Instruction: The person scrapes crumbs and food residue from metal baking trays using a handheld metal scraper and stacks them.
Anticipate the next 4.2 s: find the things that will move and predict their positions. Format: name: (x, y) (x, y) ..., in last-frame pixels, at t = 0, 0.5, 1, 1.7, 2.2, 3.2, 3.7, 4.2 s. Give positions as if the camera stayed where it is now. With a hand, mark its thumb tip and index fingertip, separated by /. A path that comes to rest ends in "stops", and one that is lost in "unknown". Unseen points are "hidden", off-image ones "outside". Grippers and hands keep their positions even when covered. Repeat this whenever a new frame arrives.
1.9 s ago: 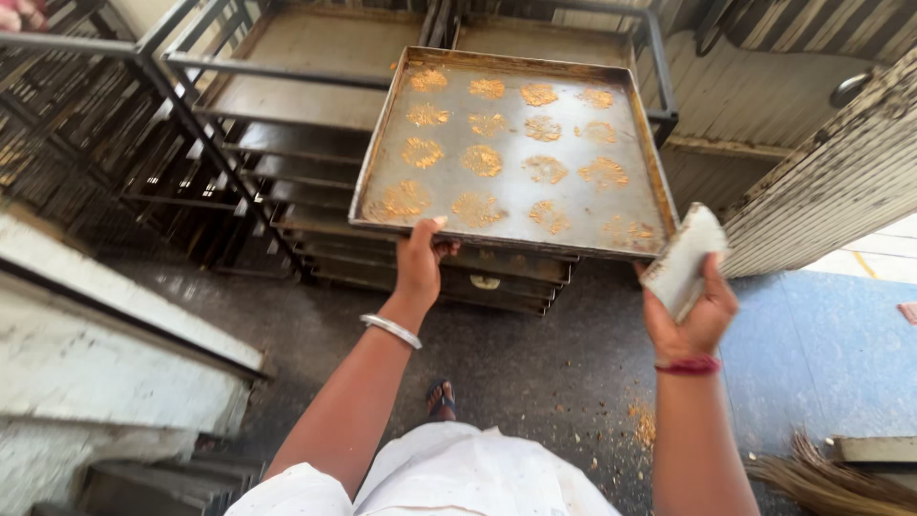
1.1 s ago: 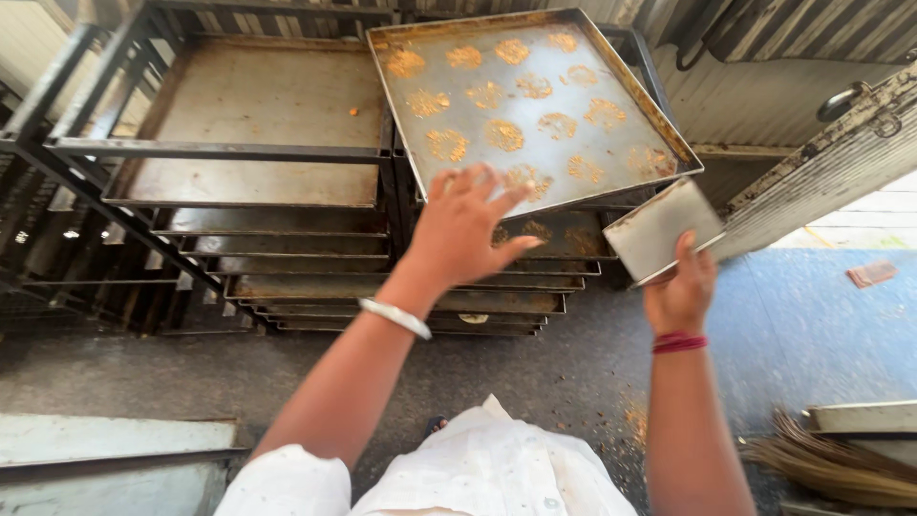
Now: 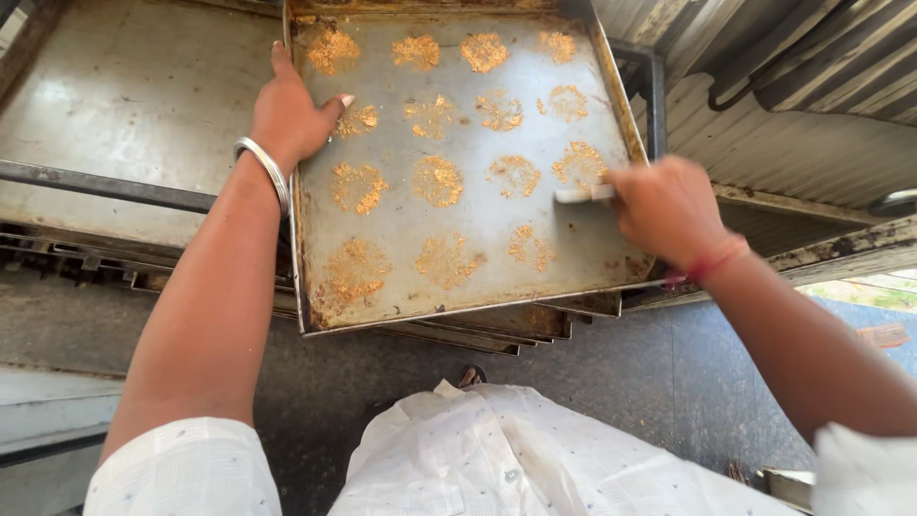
metal baking tray with orange crumbs: (466, 148) (470, 144) (480, 137) (461, 137) (474, 142) (484, 142) (482, 142) (482, 149)
flat metal scraper: (585, 196) (556, 71) (569, 94) (612, 223) (560, 24) (545, 10) (567, 101) (532, 251)
left hand: (346, 102)/(266, 41) (355, 98)/(272, 38) (364, 97)/(288, 43) (361, 98)/(277, 39) (365, 100)/(289, 43) (361, 101)/(287, 42) (355, 89)/(286, 31) (357, 95)/(286, 36)
right hand: (620, 201)/(614, 197) (559, 94)/(582, 70) (571, 114)/(593, 90) (616, 234)/(628, 226) (559, 47)/(586, 20) (549, 35)/(577, 36) (565, 126)/(580, 85) (548, 244)/(554, 237)

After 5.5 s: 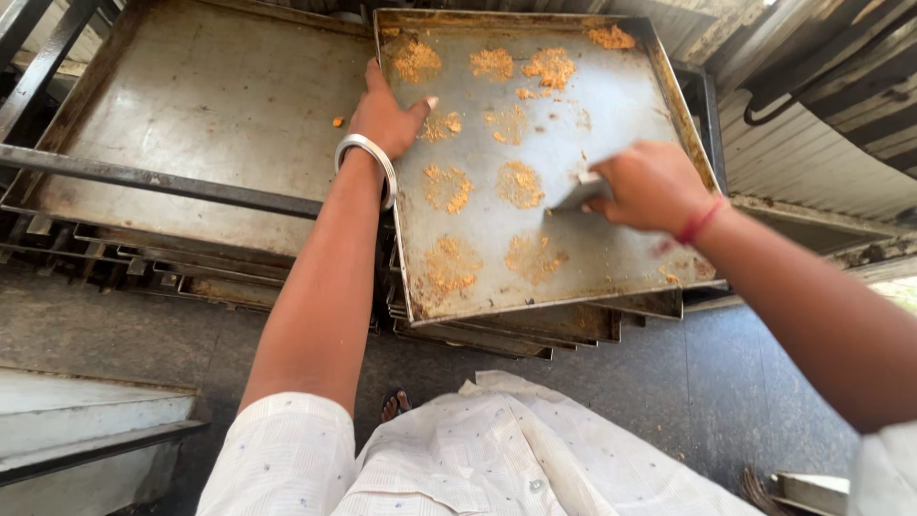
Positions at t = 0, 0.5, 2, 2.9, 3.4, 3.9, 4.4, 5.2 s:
flat metal scraper: (582, 189) (538, 27) (534, 175) (543, 213) (479, 180) (589, 287) (515, 231) (478, 107)
left hand: (430, 106)/(364, 57) (430, 106)/(365, 55) (412, 98)/(363, 55) (412, 92)/(397, 93) (408, 101)/(386, 101) (405, 105)/(386, 99) (400, 97)/(389, 101) (405, 98)/(367, 70)
right hand: (587, 207)/(594, 180) (545, 48)/(561, 30) (543, 194)/(558, 171) (539, 231)/(553, 191) (479, 191)/(500, 174) (577, 301)/(589, 273) (509, 251)/(521, 217) (490, 120)/(499, 103)

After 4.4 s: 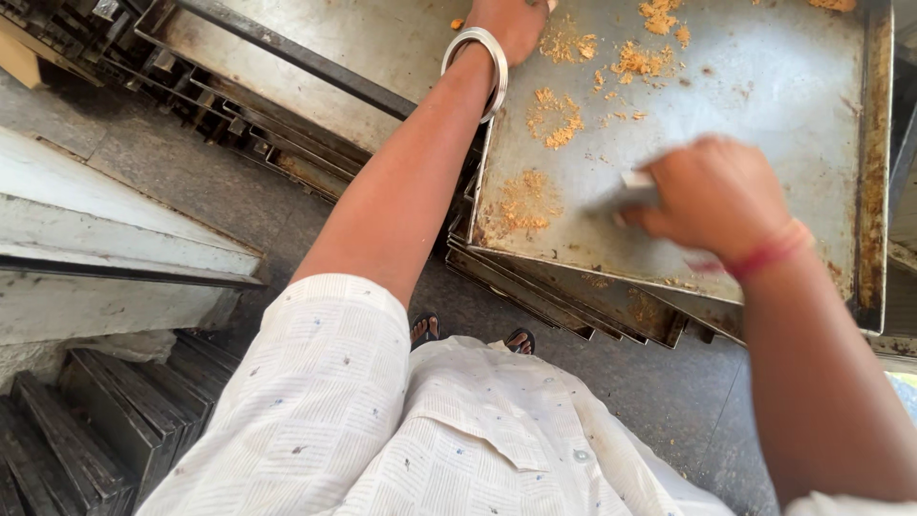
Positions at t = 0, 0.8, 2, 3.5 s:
flat metal scraper: (630, 192) (635, 36) outside outside
left hand: outside/(532, 3) (555, 2)/outside (547, 1)/outside outside
right hand: (617, 212)/(642, 179) (643, 57)/(661, 38) outside outside

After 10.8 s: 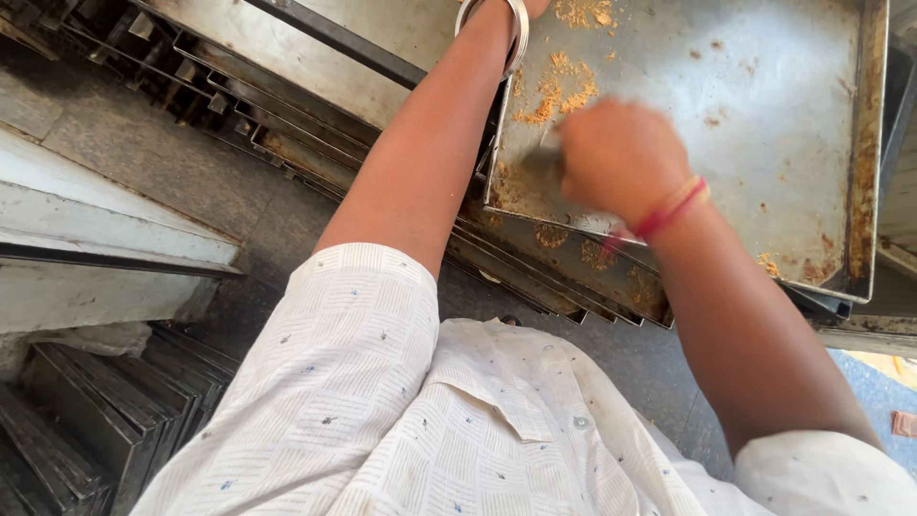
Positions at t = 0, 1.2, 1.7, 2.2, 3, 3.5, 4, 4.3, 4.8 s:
metal baking tray with orange crumbs: (688, 86) (689, 91) (689, 96) (689, 85) (681, 106) (680, 90) (665, 95) (678, 89) (669, 87)
flat metal scraper: (552, 158) (610, 40) (592, 60) (592, 26) (600, 87) outside outside (565, 23) outside
right hand: (576, 164)/(572, 151) (623, 65)/(623, 54) (604, 84)/(622, 68) (602, 61)/(622, 42) (612, 81)/(606, 66) (588, 13)/outside outside (568, 52)/(596, 25) outside

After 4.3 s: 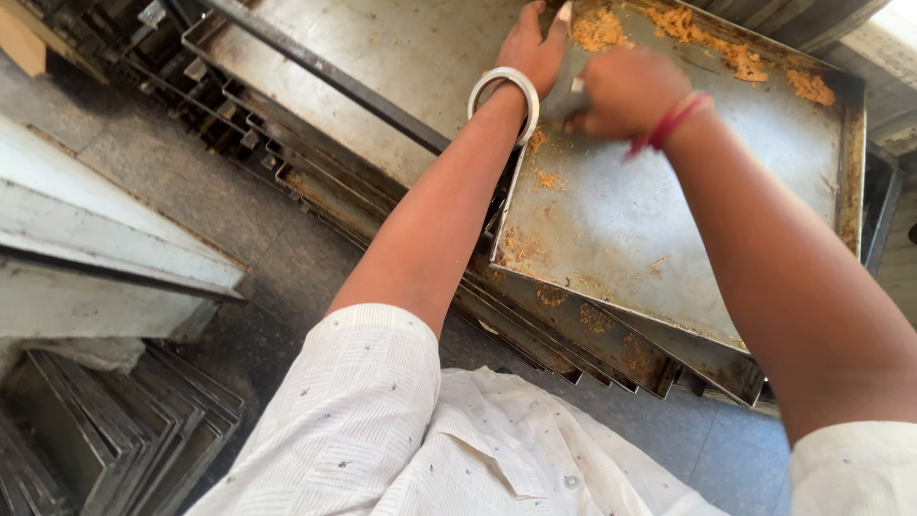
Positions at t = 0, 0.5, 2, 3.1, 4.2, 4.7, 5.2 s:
metal baking tray with orange crumbs: (676, 161) (667, 160) (673, 156) (664, 169) (679, 162) (683, 178) (681, 182)
flat metal scraper: (575, 97) outside (579, 36) outside (801, 112) (591, 205) (844, 303)
left hand: (555, 21)/(536, 9) (563, 38)/(555, 32) (563, 6)/(558, 25) (551, 64)/(552, 1) (571, 47)/outside (574, 52)/outside (581, 111)/(587, 46)
right hand: (577, 122)/(602, 101) (620, 17)/outside (601, 57)/(613, 41) (618, 21)/(629, 4) (768, 143)/(820, 125) (626, 242)/(634, 231) (815, 311)/(849, 317)

